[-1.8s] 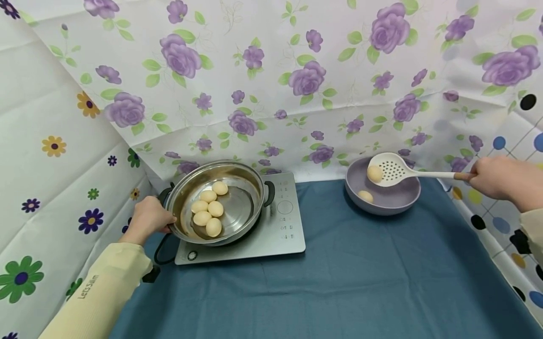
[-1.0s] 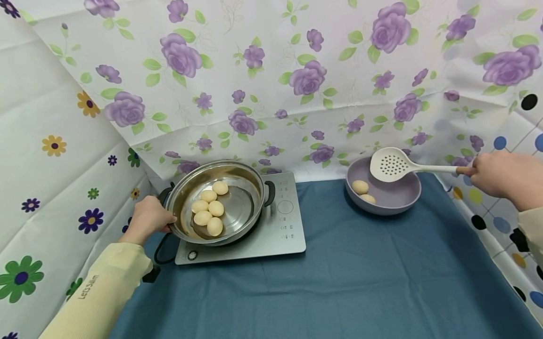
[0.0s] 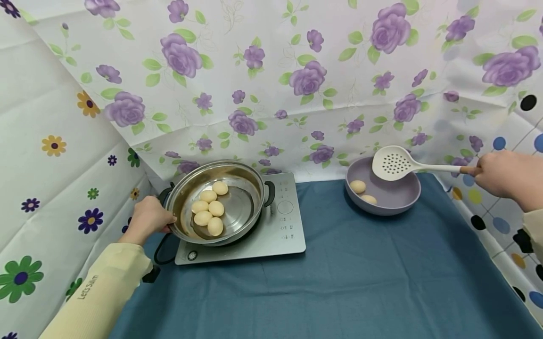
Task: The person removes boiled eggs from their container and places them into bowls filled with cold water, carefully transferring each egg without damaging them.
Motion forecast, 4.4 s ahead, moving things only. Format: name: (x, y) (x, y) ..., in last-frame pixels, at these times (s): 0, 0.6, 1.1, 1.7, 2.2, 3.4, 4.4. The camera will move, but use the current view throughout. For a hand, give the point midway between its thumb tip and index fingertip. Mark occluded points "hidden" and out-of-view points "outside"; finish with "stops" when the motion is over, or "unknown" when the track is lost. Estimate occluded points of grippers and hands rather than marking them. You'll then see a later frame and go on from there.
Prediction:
white slotted spoon: (403, 165) (398, 160) (384, 158) (358, 154) (320, 151) (252, 156) (228, 164)
right hand: (469, 178) (463, 175) (444, 173) (418, 170) (381, 163) (310, 163) (276, 161)

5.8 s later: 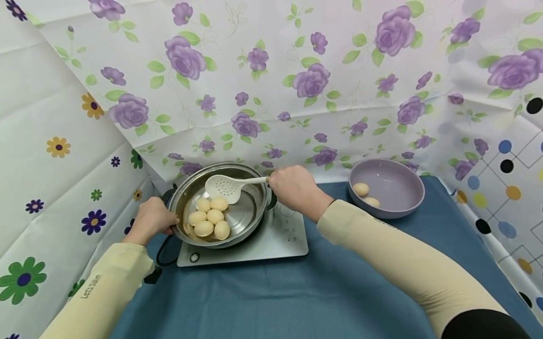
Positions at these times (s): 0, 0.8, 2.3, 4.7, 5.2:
white slotted spoon: (231, 186) (231, 201) (231, 197) (266, 172) (292, 164)
boiled egg: (220, 203) (213, 216) (211, 205) (257, 174) (283, 165)
right hand: (274, 185) (275, 197) (279, 197) (317, 177) (349, 175)

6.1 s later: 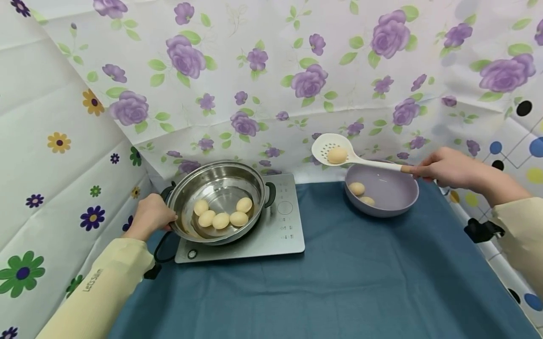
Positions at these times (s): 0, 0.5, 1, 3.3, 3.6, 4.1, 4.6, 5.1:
white slotted spoon: (349, 154) (365, 158) (378, 160) (397, 175) (397, 176) (396, 175) (383, 170) (357, 164)
boiled egg: (337, 155) (353, 156) (365, 160) (388, 199) stops
right hand: (406, 176) (422, 180) (435, 185) (450, 199) (450, 199) (449, 199) (437, 194) (418, 189)

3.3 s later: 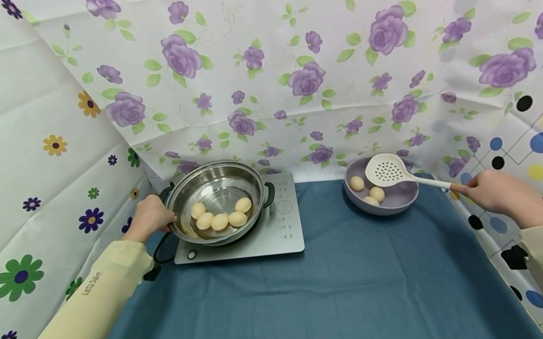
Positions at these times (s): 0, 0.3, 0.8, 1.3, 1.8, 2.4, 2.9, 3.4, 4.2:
white slotted spoon: (396, 173) (397, 173) (395, 173) (382, 168) (356, 162) (318, 157) (292, 158) (268, 158) (240, 170)
right hand: (450, 196) (450, 197) (449, 197) (437, 192) (418, 187) (379, 176) (349, 173) (326, 172) (296, 173)

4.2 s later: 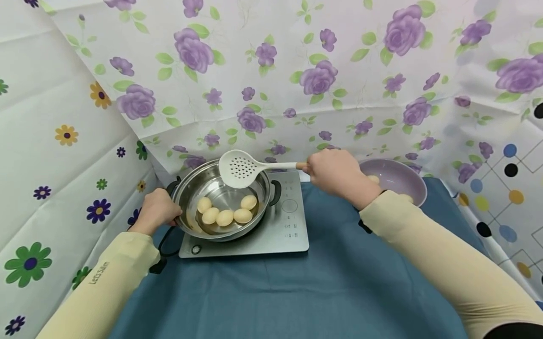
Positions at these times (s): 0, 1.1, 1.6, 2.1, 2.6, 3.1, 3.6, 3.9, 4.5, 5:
white slotted spoon: (249, 168) (245, 186) (243, 197) (241, 206) (241, 208) (244, 208) (245, 205) (244, 203) (247, 197) (253, 188)
boiled egg: (249, 202) (249, 209) (241, 220) (235, 225) (235, 226) (236, 225) (233, 221) (233, 218) (234, 209) (238, 196)
right hand: (305, 173) (298, 176) (295, 180) (294, 186) (294, 187) (299, 189) (301, 189) (301, 190) (302, 191) (309, 185)

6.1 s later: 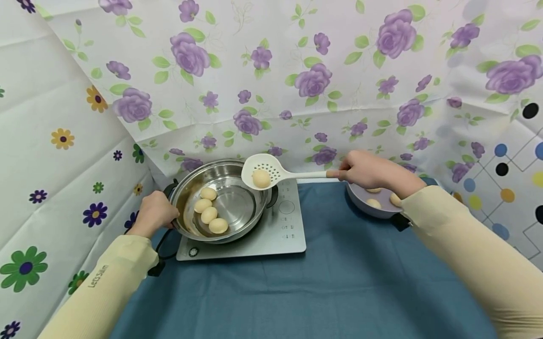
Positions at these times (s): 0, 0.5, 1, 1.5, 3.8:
white slotted spoon: (274, 172) (293, 165) (318, 160) (340, 153) (385, 176)
boiled egg: (261, 178) (280, 169) (304, 163) (326, 156) (368, 179)
right hand: (332, 178) (353, 176) (378, 175) (400, 173) (439, 202)

